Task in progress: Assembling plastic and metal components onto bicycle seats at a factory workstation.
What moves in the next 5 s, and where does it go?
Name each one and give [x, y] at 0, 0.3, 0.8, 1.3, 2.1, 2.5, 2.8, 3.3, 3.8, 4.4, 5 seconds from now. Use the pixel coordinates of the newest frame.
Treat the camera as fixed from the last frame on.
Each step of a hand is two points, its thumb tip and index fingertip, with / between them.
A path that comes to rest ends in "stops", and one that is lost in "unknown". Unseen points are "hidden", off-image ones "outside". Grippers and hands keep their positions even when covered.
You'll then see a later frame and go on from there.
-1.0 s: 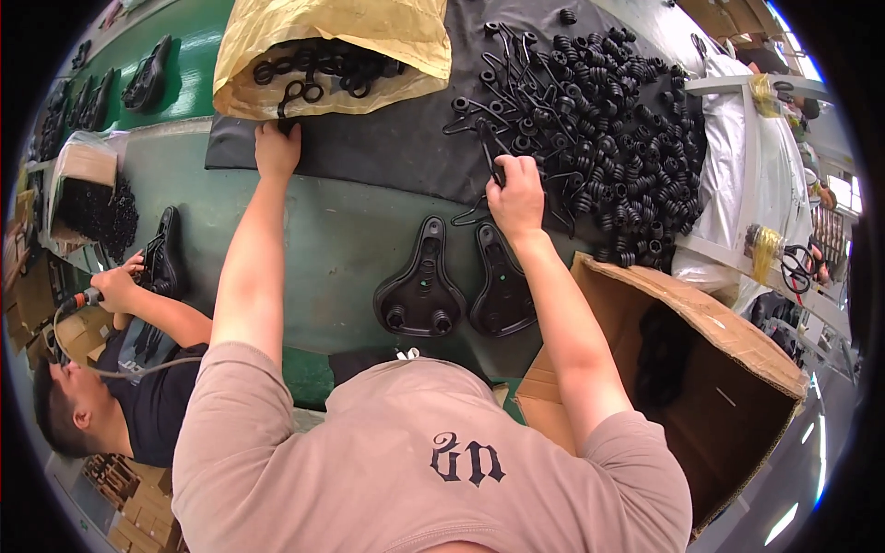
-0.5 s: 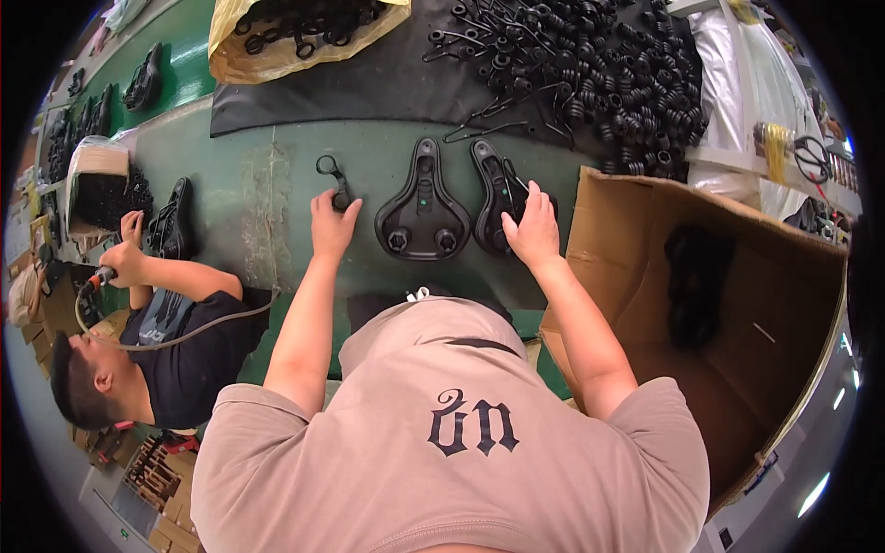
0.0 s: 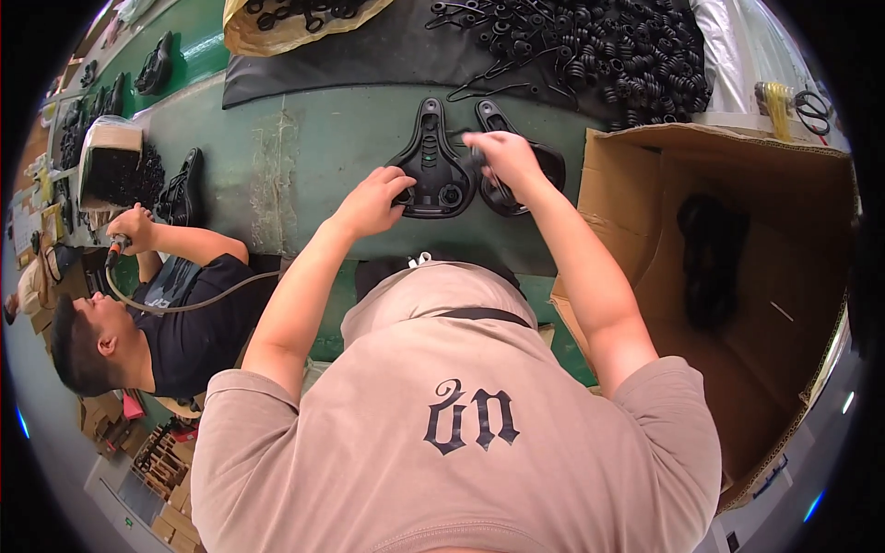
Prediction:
black bicycle saddle: [431, 169] [430, 170] [425, 145] [430, 162] [182, 194] stops
black bicycle saddle: [523, 166] [523, 166] [523, 166] [509, 167] [432, 170] [430, 159] [430, 159] [426, 166] [431, 174] stops
black wire saddle rail: [477, 155] [425, 157] [427, 144] [425, 158] [241, 137] [241, 137] hidden hidden hidden hidden hidden
pair of black coil springs: hidden hidden hidden hidden [583, 85] [464, 166] [443, 187] [430, 197] stops
black plastic two-ring bracket: hidden hidden hidden hidden hidden hidden hidden hidden hidden [345, 33] [364, 148]
black wire saddle rail: hidden hidden hidden hidden hidden hidden hidden hidden [487, 98] [485, 103] [606, 123]
left hand: [395, 206]/[409, 181] [402, 214]/[409, 183] [422, 164]/[404, 149] [400, 165]/[393, 169] [411, 171]/[399, 163] [448, 175]/[451, 163] [434, 195]/[436, 175] [418, 199]/[415, 189] [361, 111]/[355, 101] [357, 41]/[336, 40] [359, 171]/[352, 154]
right hand: [468, 143]/[473, 142] [420, 143]/[439, 143] [417, 172]/[444, 131] [505, 141]/[526, 123] [572, 96]/[585, 81] [467, 178]/[463, 140] [450, 195]/[439, 169] [446, 208]/[445, 192] [474, 140]/[471, 113] [472, 118]/[463, 104] [620, 103]/[610, 95]

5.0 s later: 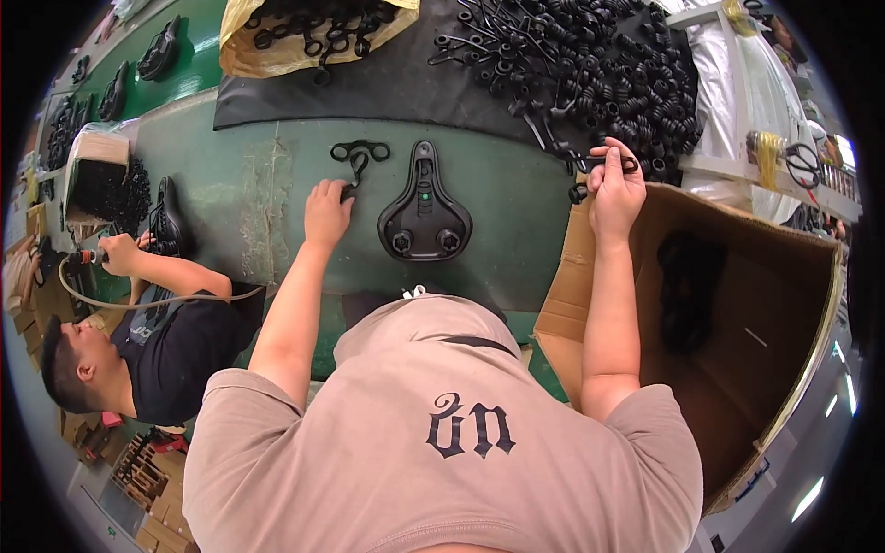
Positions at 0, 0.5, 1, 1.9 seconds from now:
black plastic two-ring bracket: [353, 177] [345, 191] [406, 239] [413, 240]
black wire saddle rail: [597, 169] [538, 177] [492, 205] [421, 200]
tangled black wire rails: [556, 141] [544, 160] stops
left hand: [347, 201]/[340, 184] [347, 196]/[330, 182] [403, 247]/[405, 221] [401, 249]/[401, 223]
right hand: [613, 149]/[604, 139] [574, 172]/[568, 165] [486, 189]/[502, 173] [417, 182]/[434, 174]

